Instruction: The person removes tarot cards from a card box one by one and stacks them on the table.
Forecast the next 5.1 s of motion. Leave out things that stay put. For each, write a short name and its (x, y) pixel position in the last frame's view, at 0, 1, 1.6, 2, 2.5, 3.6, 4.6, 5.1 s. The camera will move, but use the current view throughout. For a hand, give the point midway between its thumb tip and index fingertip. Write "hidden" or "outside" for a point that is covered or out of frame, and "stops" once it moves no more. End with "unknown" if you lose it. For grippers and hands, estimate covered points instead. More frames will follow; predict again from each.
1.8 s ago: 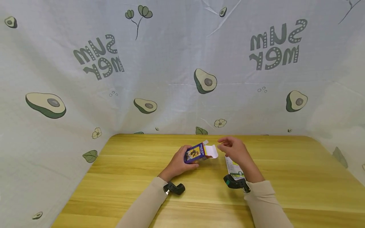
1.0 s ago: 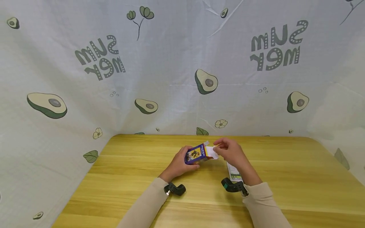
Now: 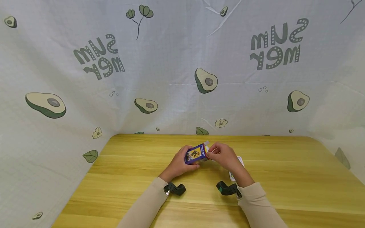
yellow and dark green tarot card: (206, 149) (207, 150) (208, 151) (209, 151) (210, 150) (218, 149) (224, 146) (227, 147)
right hand: (216, 154) (216, 155) (219, 152) (222, 150) (225, 149) (237, 147) (244, 143) (247, 145)

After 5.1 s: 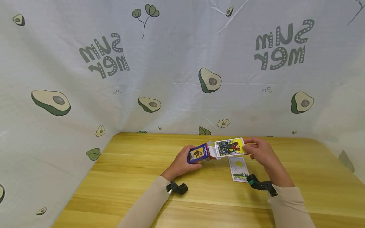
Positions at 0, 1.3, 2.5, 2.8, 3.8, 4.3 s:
yellow and dark green tarot card: (230, 148) (241, 152) (243, 162) (242, 164) (240, 167) (240, 168)
right hand: (250, 145) (256, 145) (254, 153) (253, 155) (251, 159) (250, 160)

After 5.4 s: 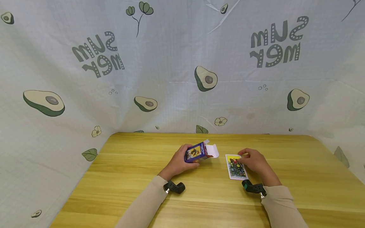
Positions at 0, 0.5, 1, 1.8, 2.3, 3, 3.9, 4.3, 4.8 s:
right hand: (247, 158) (247, 155) (243, 151) (228, 146) (219, 150) (216, 154) (217, 155) (218, 154) (220, 152)

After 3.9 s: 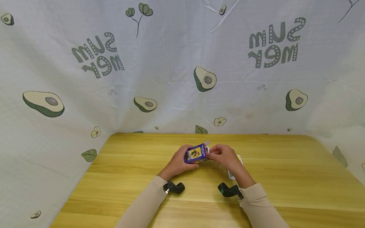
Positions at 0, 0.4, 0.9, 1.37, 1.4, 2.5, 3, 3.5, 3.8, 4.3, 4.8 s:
tarot card with red-robed figure on gray: (207, 149) (208, 149) (209, 150) (210, 150) (210, 150) (213, 149) (217, 147) (221, 145) (224, 145) (230, 143) (234, 144)
right hand: (216, 155) (217, 154) (219, 152) (223, 150) (223, 150) (231, 148) (236, 145) (241, 144) (243, 143) (247, 143) (250, 145)

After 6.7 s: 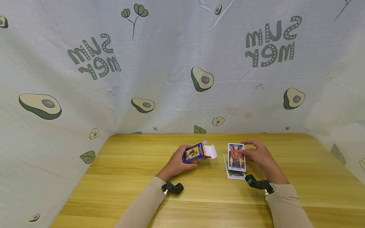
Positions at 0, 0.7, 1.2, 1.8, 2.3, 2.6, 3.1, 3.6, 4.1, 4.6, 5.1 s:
tarot card with red-robed figure on gray: (237, 157) (235, 162) (233, 163) (232, 166) stops
right hand: (248, 147) (246, 154) (246, 156) (245, 157) (245, 158) (245, 158) (245, 158) (245, 157) (244, 153) (236, 148) (229, 148)

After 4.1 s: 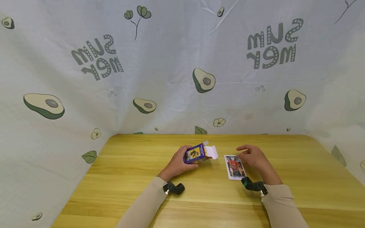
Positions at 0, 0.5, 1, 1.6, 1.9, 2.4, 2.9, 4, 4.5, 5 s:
right hand: (245, 154) (237, 149) (230, 149) (223, 149) (220, 149) (216, 152) (214, 153) (215, 154) (218, 153) (223, 150)

